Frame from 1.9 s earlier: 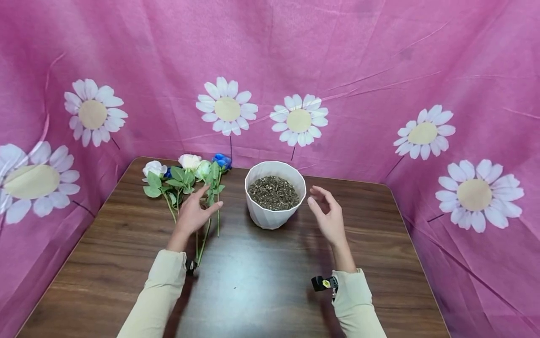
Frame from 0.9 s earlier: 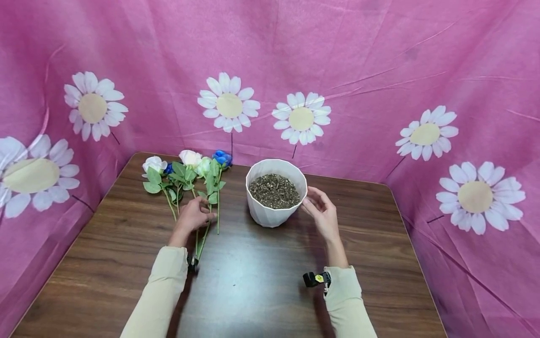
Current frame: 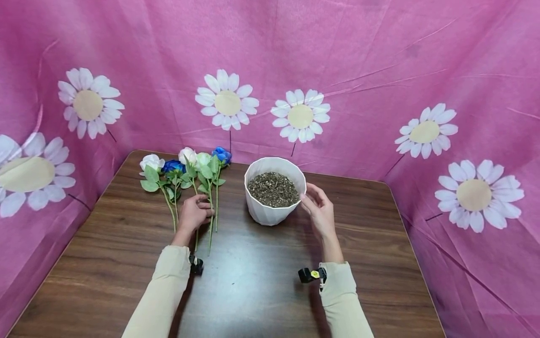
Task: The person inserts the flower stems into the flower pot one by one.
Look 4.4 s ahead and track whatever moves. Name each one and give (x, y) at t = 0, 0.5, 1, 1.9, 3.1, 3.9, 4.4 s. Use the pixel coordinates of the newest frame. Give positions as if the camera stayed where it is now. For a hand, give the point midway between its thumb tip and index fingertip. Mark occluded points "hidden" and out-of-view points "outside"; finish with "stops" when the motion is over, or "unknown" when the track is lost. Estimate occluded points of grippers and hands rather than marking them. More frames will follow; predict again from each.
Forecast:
pale green rose: (208, 185) (201, 180) (189, 170) (179, 152) (222, 112) (257, 116) (260, 122)
left hand: (214, 205) (210, 198) (205, 190) (200, 172) (240, 142) (263, 145) (265, 151)

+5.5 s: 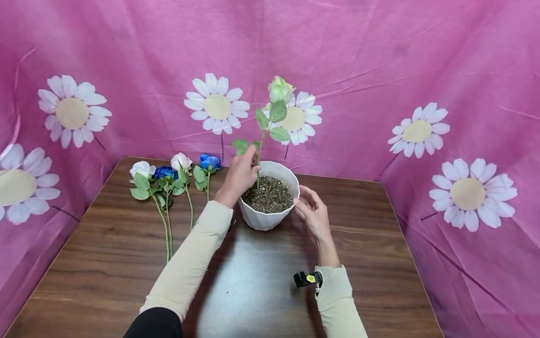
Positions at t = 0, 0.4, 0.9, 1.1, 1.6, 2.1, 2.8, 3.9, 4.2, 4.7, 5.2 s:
pale green rose: (265, 133) (262, 131) (260, 132) (254, 130) stops
blue rose with green stem: (208, 186) (208, 186) (208, 186) (208, 186) (208, 186) (208, 186) (208, 189) (211, 188) (210, 183) (205, 171) (195, 159)
left hand: (263, 162) (263, 162) (261, 161) (254, 160) (228, 165) (210, 185) (214, 199) (217, 197) (215, 192) (211, 180) (207, 166)

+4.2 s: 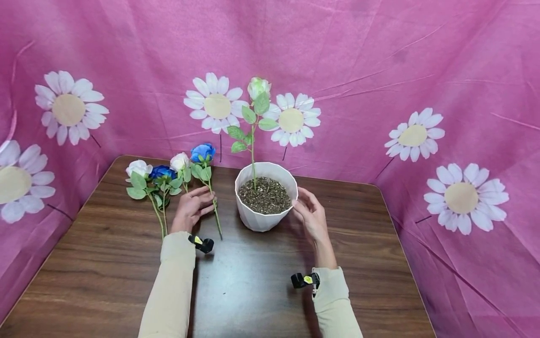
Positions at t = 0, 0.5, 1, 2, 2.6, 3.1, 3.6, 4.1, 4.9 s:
blue rose with green stem: (208, 183) (203, 171) (194, 158) (211, 139) (230, 142) (236, 144) (239, 146) stops
left hand: (213, 192) (209, 180) (206, 166) (228, 151) (242, 154) (248, 159) (249, 162) (249, 165) (236, 168)

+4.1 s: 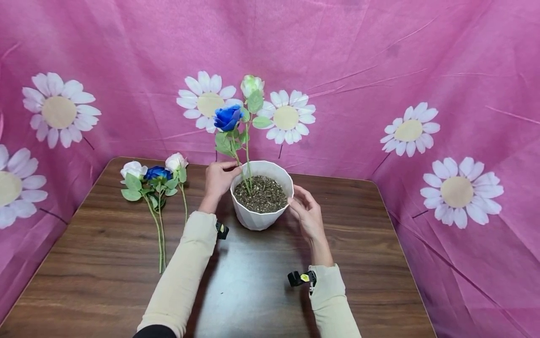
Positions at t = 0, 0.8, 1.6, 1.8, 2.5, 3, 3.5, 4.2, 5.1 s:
pale pink rose: (183, 192) (183, 192) (183, 192) (183, 192) (183, 194) (183, 193) (186, 192) (190, 186) (175, 156)
left hand: (244, 164) (230, 168) (191, 181) (188, 188) (188, 202) (190, 199) (191, 194) (196, 184) (190, 159)

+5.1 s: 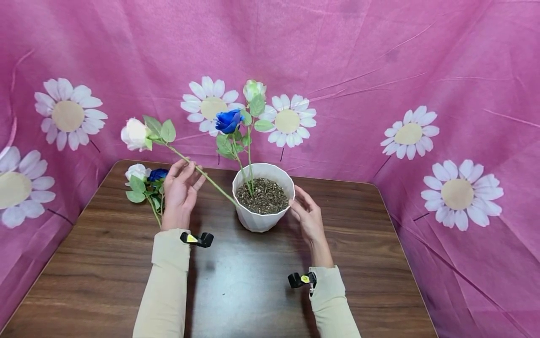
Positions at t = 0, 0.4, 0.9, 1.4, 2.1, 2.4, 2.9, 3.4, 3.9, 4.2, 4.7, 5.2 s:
pale pink rose: (180, 155) (190, 139) (212, 131) (237, 128) (266, 129) (274, 138) (276, 141) (279, 143) (277, 142) (277, 143) (263, 137) (263, 137)
left hand: (193, 160) (208, 149) (227, 142) (249, 142) (271, 142) (276, 148) (278, 153) (280, 157) (279, 158) (280, 157) (268, 156) (245, 157)

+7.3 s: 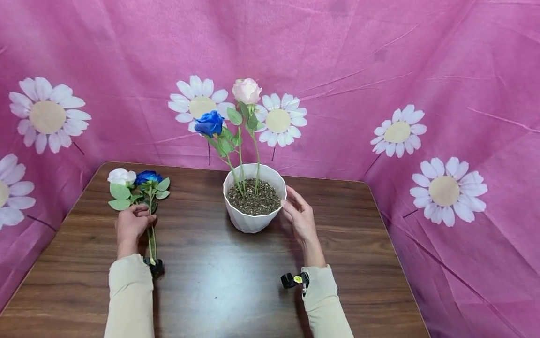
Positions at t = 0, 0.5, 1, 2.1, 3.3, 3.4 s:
blue rose with brown stem: (151, 201) (156, 205) (149, 191) (146, 178) (151, 152) (152, 151)
left hand: (152, 214) (158, 216) (154, 198) (157, 185) (164, 156) (165, 154)

